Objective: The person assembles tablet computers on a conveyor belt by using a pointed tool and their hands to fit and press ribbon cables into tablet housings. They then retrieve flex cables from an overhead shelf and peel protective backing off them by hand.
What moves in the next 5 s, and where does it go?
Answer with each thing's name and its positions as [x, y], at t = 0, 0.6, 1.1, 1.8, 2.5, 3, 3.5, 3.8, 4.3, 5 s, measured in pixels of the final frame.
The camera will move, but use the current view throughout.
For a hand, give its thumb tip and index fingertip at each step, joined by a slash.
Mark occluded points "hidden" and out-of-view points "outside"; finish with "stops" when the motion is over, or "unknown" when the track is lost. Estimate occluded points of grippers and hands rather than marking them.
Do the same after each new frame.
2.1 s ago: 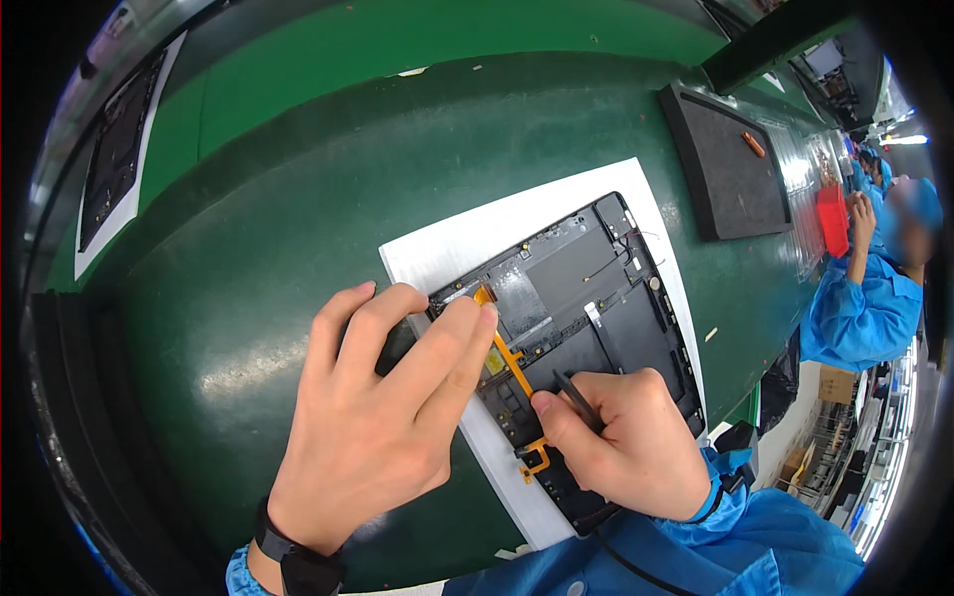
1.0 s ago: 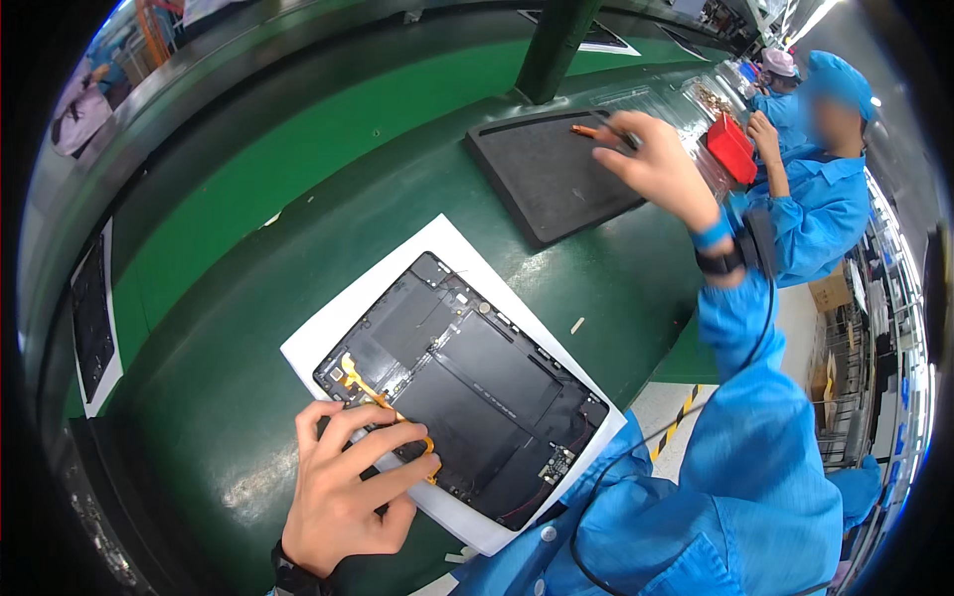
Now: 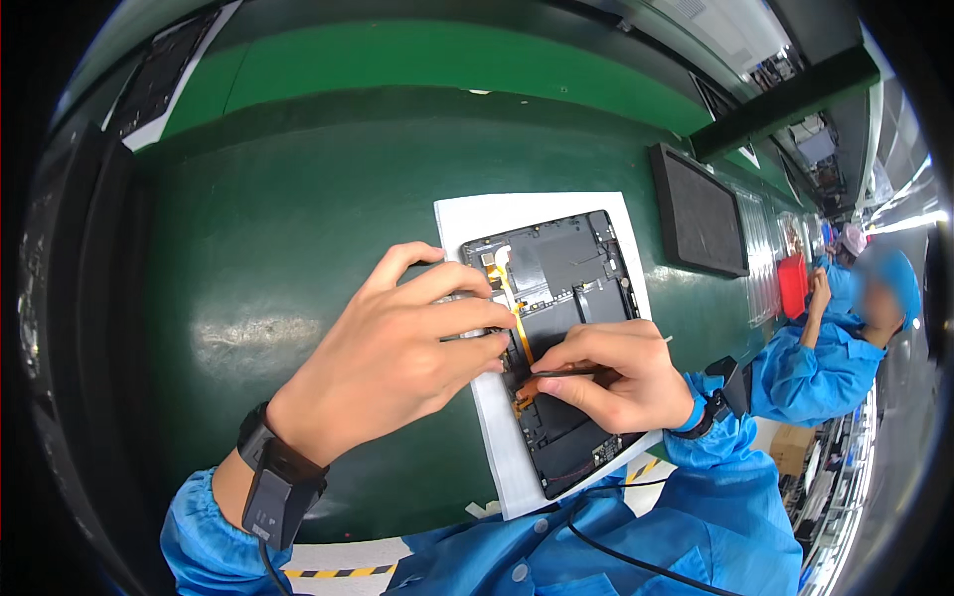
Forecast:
black pointed tool: [578, 371] [579, 382] [428, 479] [414, 430] [691, 345] [594, 372] [608, 373] [583, 475] [669, 350] [592, 258]
small orange rubber stick: [528, 389] [533, 370] hidden hidden [688, 248] stops
black tablet housing with white sheet: [563, 340] [563, 340] [563, 340] [563, 340] [563, 340] [563, 340] [563, 340] [563, 340] [563, 340] [655, 358]
left hand: [477, 367]/[496, 349] [486, 363]/[497, 342] [439, 370]/[453, 352] [441, 369]/[469, 349] [450, 421]/[492, 407] [457, 427]/[488, 406] [471, 414]/[491, 394] [458, 405]/[485, 392] [428, 351]/[425, 367] [394, 286]/[382, 286]
right hand: [547, 384]/[545, 369] [576, 368]/[550, 356] [477, 457]/[493, 437] [457, 421]/[473, 405] [729, 303]/[656, 338] [556, 376]/[582, 365] [554, 388]/[568, 376] [553, 451]/[558, 456] [653, 334]/[670, 338] [577, 257]/[580, 258]

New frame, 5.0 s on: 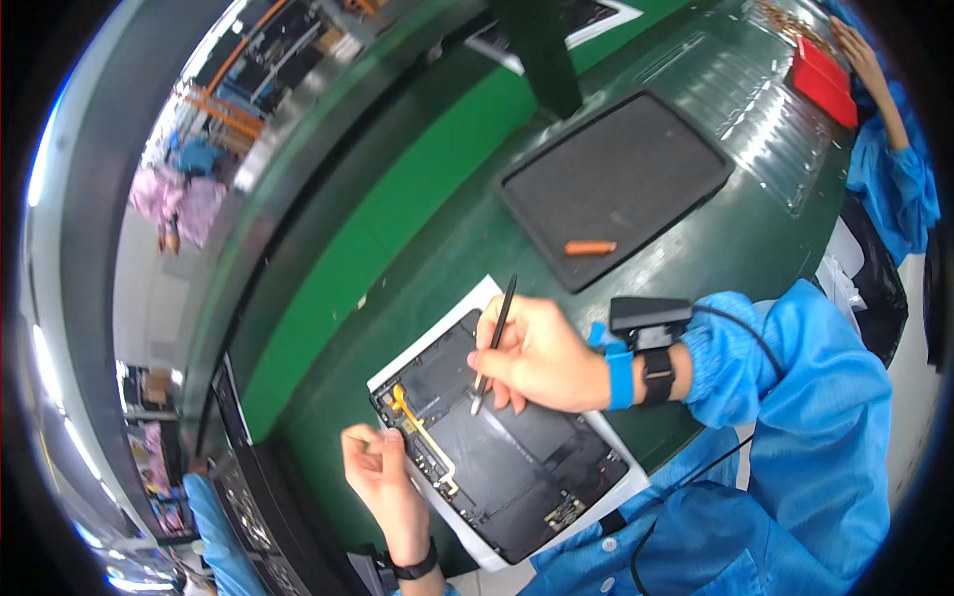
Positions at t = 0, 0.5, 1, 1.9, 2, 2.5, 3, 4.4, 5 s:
black pointed tool: [495, 343] [478, 337] [459, 353] hidden hidden hidden [479, 286] [481, 303] [475, 301]
black tablet housing with white sheet: [492, 440] [338, 251] [280, 277] stops
black tablet housing with white sheet: [549, 25] [549, 25] [549, 25] [500, 80] [506, 98] [549, 280] [527, 440] stops
left hand: [396, 430]/[386, 436] [278, 246]/[277, 241] [397, 121]/[380, 135] [434, 86]/[441, 89] [528, 69]/[535, 73] [519, 418]/[532, 413] [365, 421]/[371, 418] [360, 406]/[362, 423] [358, 405]/[360, 424]
right hand: [474, 358]/[483, 353] [462, 357]/[458, 355] [457, 365]/[454, 358] [427, 339]/[428, 341] [411, 343]/[416, 346] [464, 324]/[459, 328] [464, 304]/[478, 311] [463, 328]/[487, 335] [464, 339]/[489, 339]

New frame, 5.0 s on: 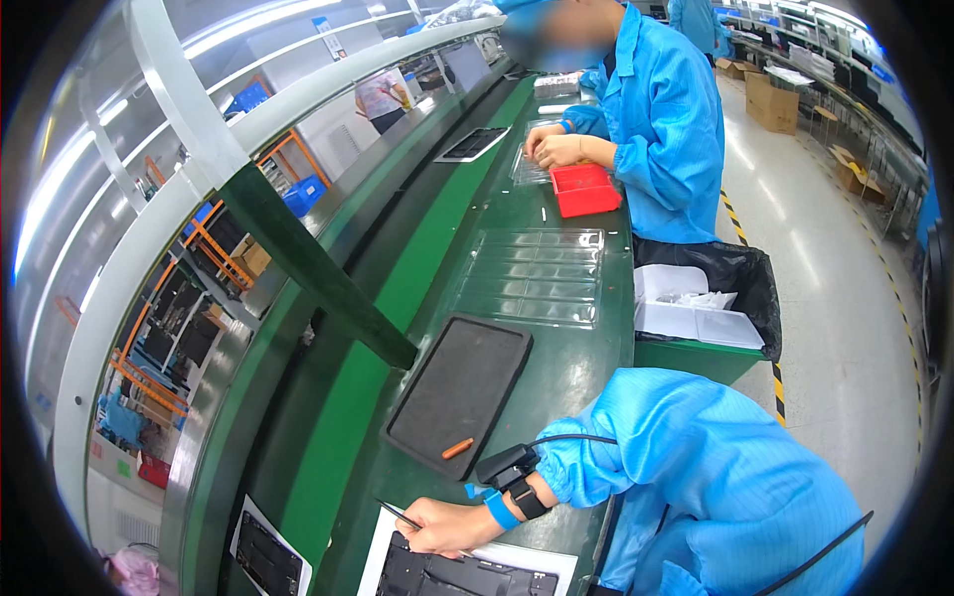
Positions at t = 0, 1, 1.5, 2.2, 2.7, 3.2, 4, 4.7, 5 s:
orange flex cable with white backing: hidden hidden hidden hidden hidden hidden hidden [311, 36] [251, 61]
left hand: outside outside outside outside outside outside outside outside [244, 553]/[263, 579]
right hand: [415, 548]/[431, 541] [426, 567]/[416, 564] [418, 549]/[413, 539] [429, 540]/[422, 515] [390, 30]/[367, 12] [353, 81]/[357, 78] [352, 73]/[347, 70] [311, 29]/[307, 22] [273, 42]/[254, 25]

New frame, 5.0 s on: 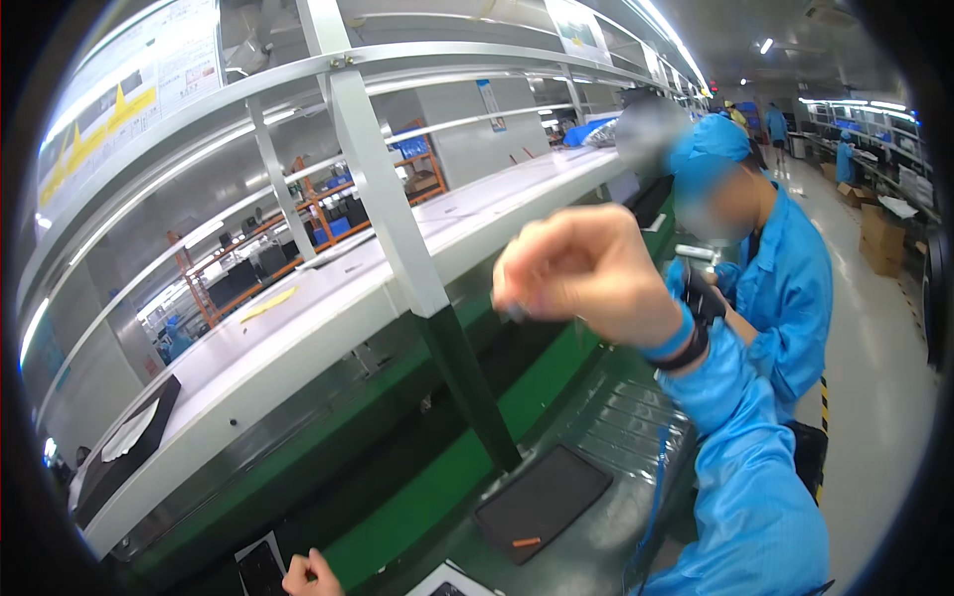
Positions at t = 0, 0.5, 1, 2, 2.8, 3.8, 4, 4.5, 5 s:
orange flex cable with white backing: [513, 310] [545, 565] [451, 561] [405, 560] [372, 551] [365, 554] [380, 552] [483, 550] [537, 549]
left hand: [317, 553]/[322, 575] outside [449, 582]/[435, 583] [407, 578]/[399, 583] [395, 563]/[376, 553] [382, 565]/[372, 557] [398, 563]/[387, 555] [497, 566]/[499, 557] [526, 560]/[530, 557]
right hand: [530, 299]/[514, 270] [573, 543]/[581, 550] [466, 547]/[458, 554] [413, 559]/[405, 548] [399, 554]/[389, 550] [388, 551]/[383, 555] [406, 551]/[402, 556] [520, 550]/[509, 554] [545, 551]/[535, 554]

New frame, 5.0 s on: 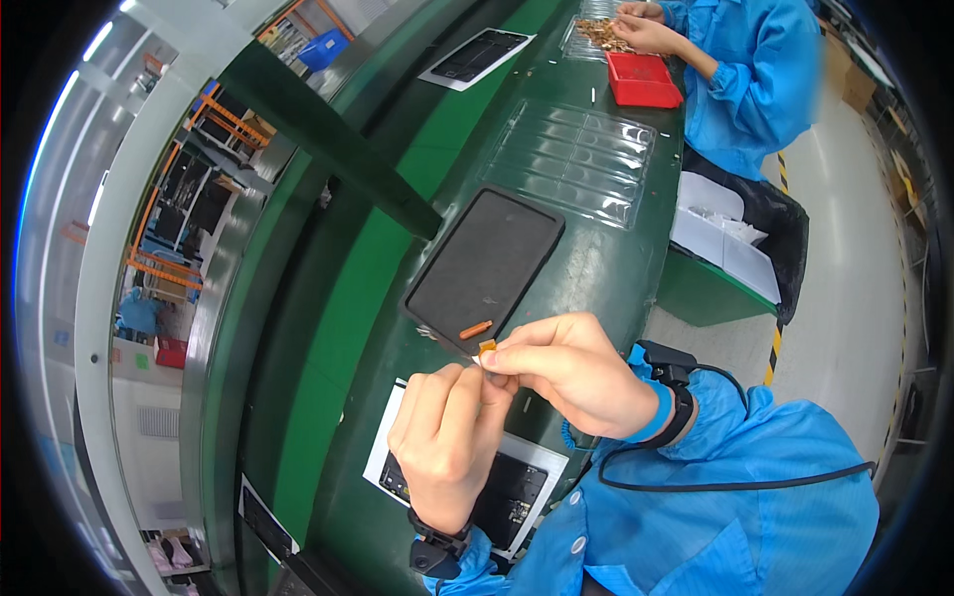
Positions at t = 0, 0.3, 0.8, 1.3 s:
orange flex cable with white backing: [483, 355] [510, 330] [650, 245] [726, 222]
left hand: [474, 375]/[475, 372] [489, 353]/[499, 345] [627, 272]/[650, 251] [709, 232]/[728, 224]
right hand: [495, 356]/[482, 363] [530, 329]/[521, 341] [657, 256]/[647, 264] [731, 232]/[723, 232]

